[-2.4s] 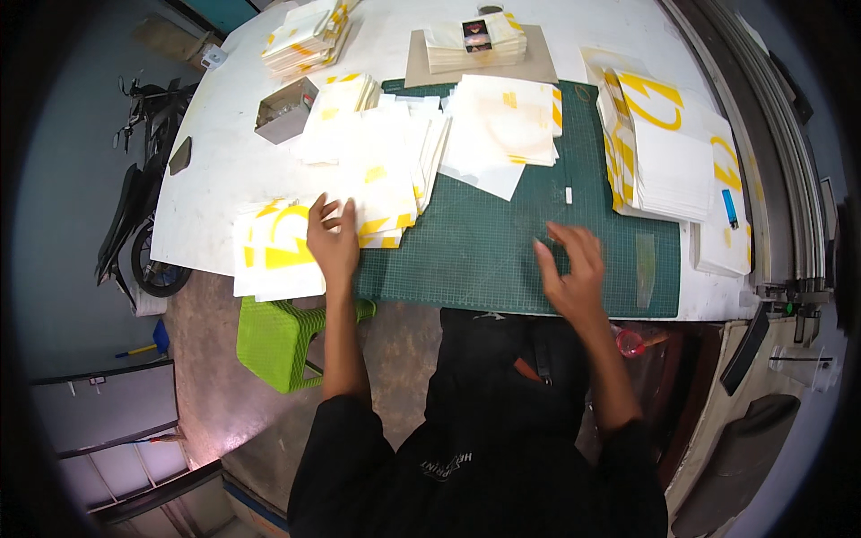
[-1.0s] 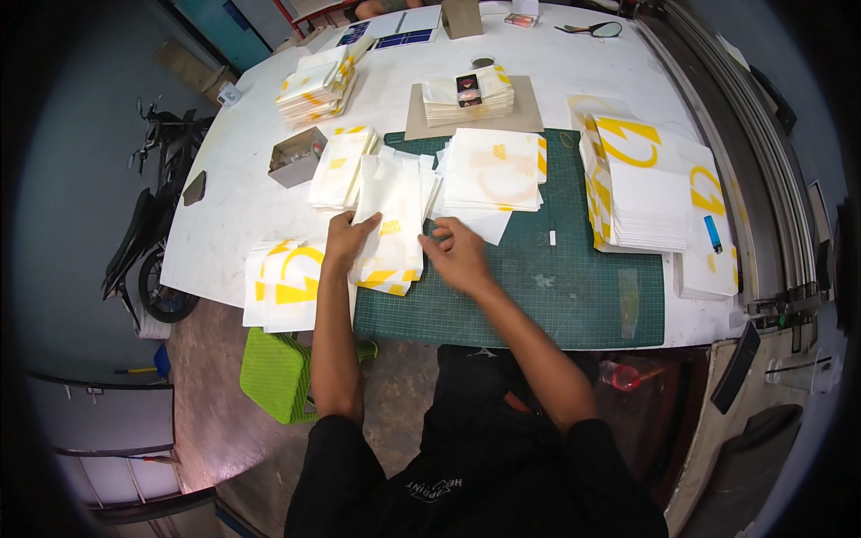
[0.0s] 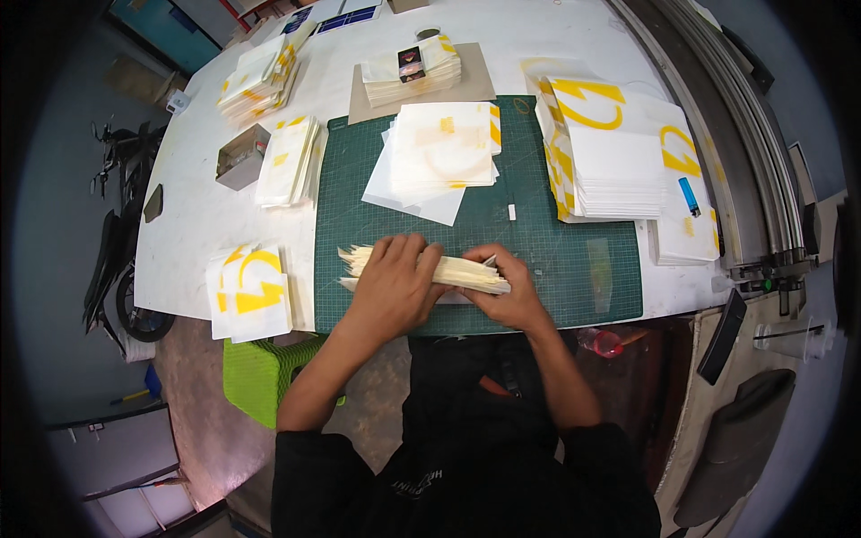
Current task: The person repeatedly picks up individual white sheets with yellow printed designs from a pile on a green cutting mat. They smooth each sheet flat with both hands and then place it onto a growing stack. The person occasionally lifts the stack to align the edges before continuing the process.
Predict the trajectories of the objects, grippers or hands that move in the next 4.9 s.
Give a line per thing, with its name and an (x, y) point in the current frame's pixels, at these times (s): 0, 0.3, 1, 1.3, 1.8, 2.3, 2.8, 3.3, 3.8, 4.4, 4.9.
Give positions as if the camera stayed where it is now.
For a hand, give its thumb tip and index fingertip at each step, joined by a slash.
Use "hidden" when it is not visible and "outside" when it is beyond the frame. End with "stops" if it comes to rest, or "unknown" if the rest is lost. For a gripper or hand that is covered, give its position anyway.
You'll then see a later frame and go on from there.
stack of white and yellow paper bags: (430, 272) (427, 283) (441, 287) (450, 276) (446, 270) (417, 273) (482, 248) (474, 278) (471, 259) (469, 267) (473, 288)
left hand: (440, 288)/(432, 250) (378, 307)/(367, 263) (418, 305)/(376, 262) (418, 307)/(384, 259) (423, 302)/(390, 255) (404, 310)/(351, 250) (469, 305)/(417, 228) (464, 310)/(418, 246) (464, 291)/(443, 254) (455, 291)/(437, 258) (456, 311)/(452, 283)
right hand: (464, 294)/(472, 257) (487, 293)/(489, 259) (483, 295)/(490, 255) (495, 305)/(526, 235) (477, 341)/(494, 265) (471, 289)/(459, 263) (480, 296)/(501, 232) (487, 301)/(511, 237) (482, 284)/(485, 252) (477, 282)/(492, 238) (483, 296)/(492, 253)

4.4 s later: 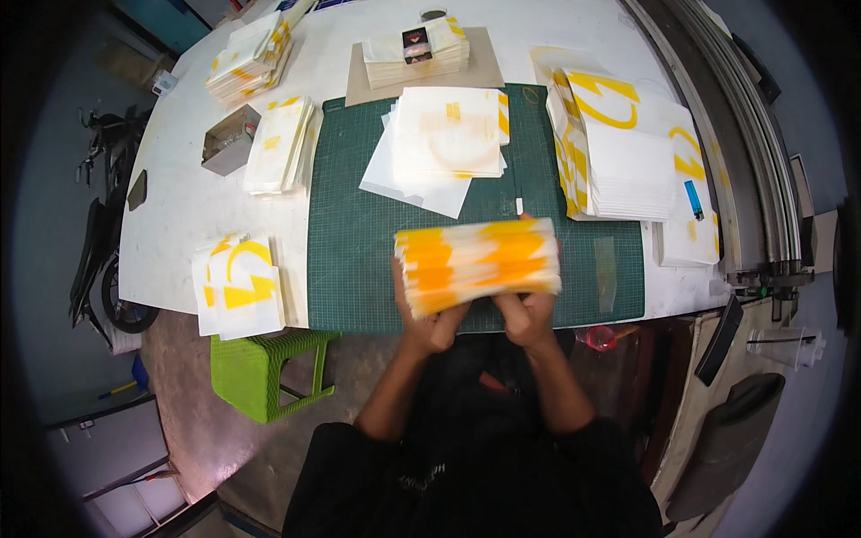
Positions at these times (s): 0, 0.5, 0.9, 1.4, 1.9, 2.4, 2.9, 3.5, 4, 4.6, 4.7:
stack of white and yellow paper bags: (478, 265) (479, 286) (469, 278) (465, 287) (469, 301) (469, 327) (472, 269) (487, 297) (482, 329) (487, 339) (489, 340)
left hand: (461, 290)/(443, 255) (459, 309)/(457, 280) (455, 310)/(450, 279) (446, 311)/(433, 271) (440, 314)/(430, 276) (441, 310)/(431, 287) (447, 302)/(440, 276) (469, 330)/(462, 302) (470, 301)/(472, 286) (468, 304)/(471, 294) (470, 307)/(472, 297)
right hand: (486, 281)/(503, 235) (490, 296)/(500, 251) (490, 292)/(493, 261) (495, 307)/(503, 254) (504, 305)/(510, 257) (503, 304)/(500, 279) (508, 303)/(507, 294) (508, 285)/(499, 263) (509, 303)/(503, 290) (519, 309)/(518, 304) (522, 312)/(520, 306)

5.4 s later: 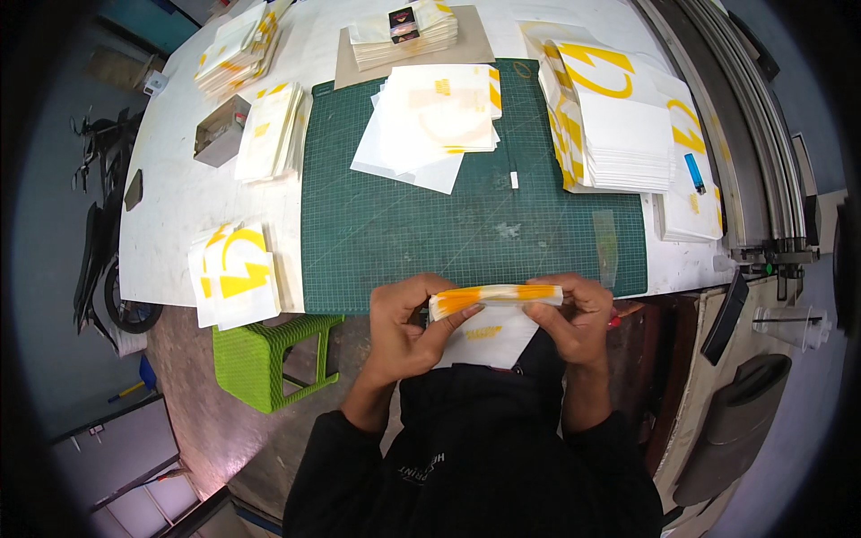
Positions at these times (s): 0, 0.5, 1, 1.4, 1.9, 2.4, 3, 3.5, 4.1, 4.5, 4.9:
stack of white and yellow paper bags: (488, 320) (490, 324) (481, 308) (500, 286) (507, 263) (498, 240) (511, 245) (500, 248) (504, 262) (509, 260) (522, 268)
left hand: (469, 307)/(464, 300) (479, 306)/(472, 299) (468, 286)/(457, 273) (483, 311)/(478, 280) (487, 301)/(487, 274) (487, 298)/(485, 268) (478, 292)/(470, 255) (484, 280)/(439, 221) (485, 297)/(441, 237) (498, 301)/(443, 234) (512, 297)/(445, 221)
right hand: (526, 304)/(527, 281) (521, 304)/(524, 294) (501, 318)/(498, 285) (517, 299)/(518, 272) (522, 302)/(521, 277) (517, 302)/(514, 281) (526, 288)/(527, 249) (511, 279)/(533, 219) (517, 287)/(536, 232) (513, 284)/(542, 220) (522, 300)/(543, 238)

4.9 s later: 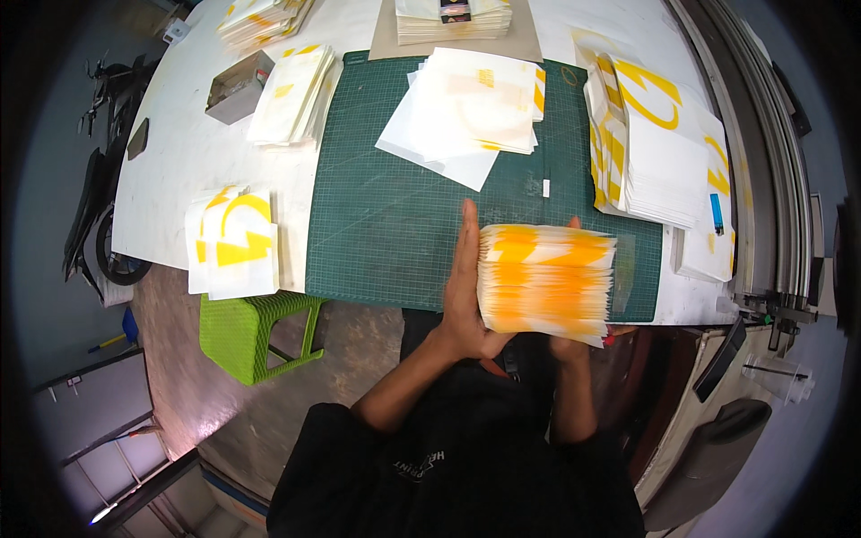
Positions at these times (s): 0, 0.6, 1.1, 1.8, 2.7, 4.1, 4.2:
stack of white and yellow paper bags: (545, 282) (551, 296) (550, 301) (539, 298) (540, 302) (527, 285) (526, 279)
left hand: (531, 310)/(478, 222) (531, 329)/(481, 231) (527, 317)/(477, 238) (514, 351)/(476, 247) (499, 292)/(497, 264) (488, 333)/(501, 309) (485, 329)/(488, 289)
right hand: (537, 313)/(568, 254) (588, 292)/(580, 238) (581, 293)/(587, 251) (549, 287)/(575, 251) (554, 295)/(567, 264) (535, 310)/(548, 287) (544, 311)/(559, 287)

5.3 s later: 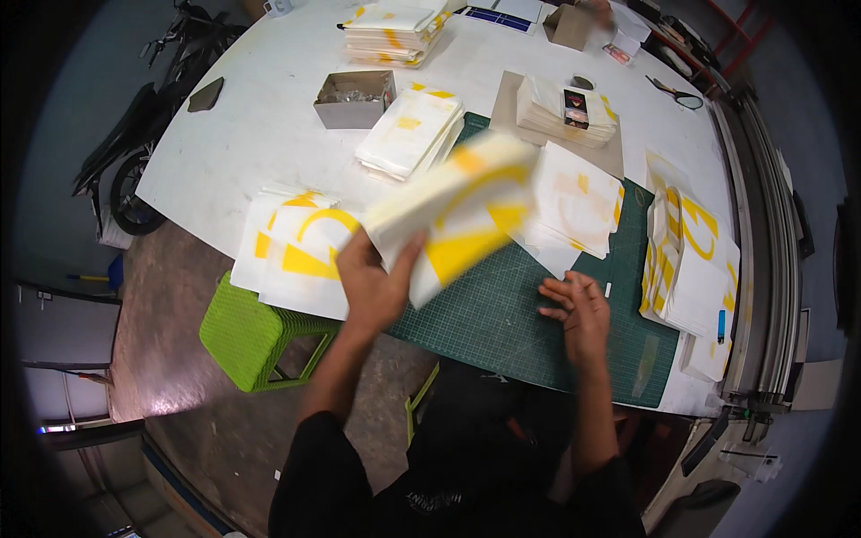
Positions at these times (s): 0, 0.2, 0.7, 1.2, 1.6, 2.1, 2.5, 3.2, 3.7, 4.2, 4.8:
stack of white and yellow paper bags: (451, 215) (426, 84) (417, 127) (406, 127) (419, 127) (409, 127) (427, 130) (432, 131) (411, 135) (510, 268) (582, 384)
stack of white and yellow paper bags: (410, 130) (410, 130) (410, 130) (410, 130) (410, 130) (452, 158) (479, 163) (478, 153) (437, 161) hidden hidden
left hand: (420, 232)/(410, 210) (384, 135)/(400, 114) (393, 155)/(382, 136) (410, 134)/(385, 147) (425, 135)/(402, 141) (420, 134)/(396, 136) (428, 134)/(412, 133) (424, 136)/(416, 139) (416, 136)/(411, 132) (496, 287)/(491, 299) (564, 358)/(576, 345)
right hand: (576, 283)/(564, 276) (559, 295)/(542, 296) (555, 310)/(539, 308) (547, 314)/(541, 308) (539, 315)/(536, 306) (537, 314)/(535, 305) (537, 316)/(537, 306) (485, 137)/(503, 142) (467, 134)/(470, 144) (591, 257)/(532, 246) (588, 358)/(642, 321)

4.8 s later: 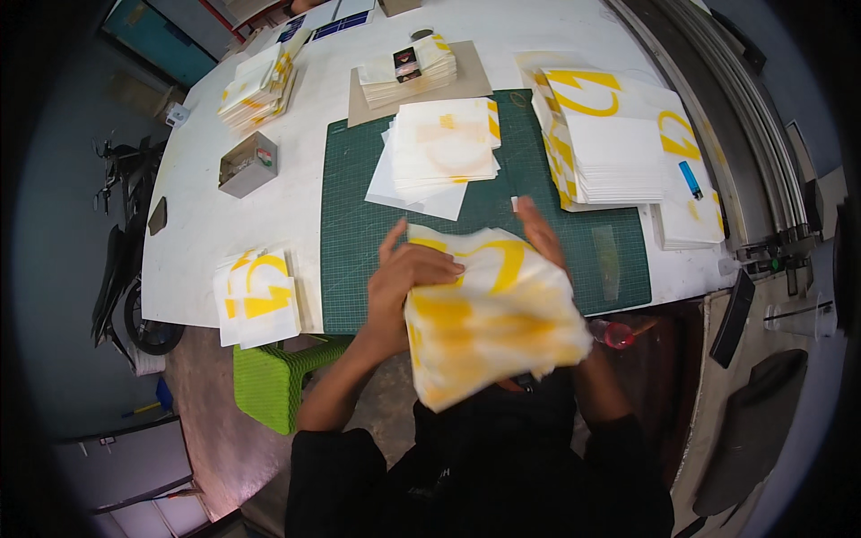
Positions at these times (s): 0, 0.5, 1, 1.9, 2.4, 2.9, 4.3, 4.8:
stack of white and yellow paper bags: (487, 312) (507, 263) (505, 226) (516, 250) (516, 269) (509, 252) stops
left hand: (452, 293)/(450, 276) (508, 316)/(451, 203) (492, 287)/(439, 199) (502, 289)/(444, 210) (496, 302)/(453, 243) (492, 299)/(453, 247) (496, 255)/(491, 260) (498, 256)/(488, 266)
right hand: (496, 283)/(524, 218) (521, 303)/(551, 207) (513, 288)/(544, 195) (523, 295)/(537, 233) (524, 291)/(535, 247) (519, 291)/(536, 238) (543, 267)/(545, 255) (496, 272)/(533, 209)

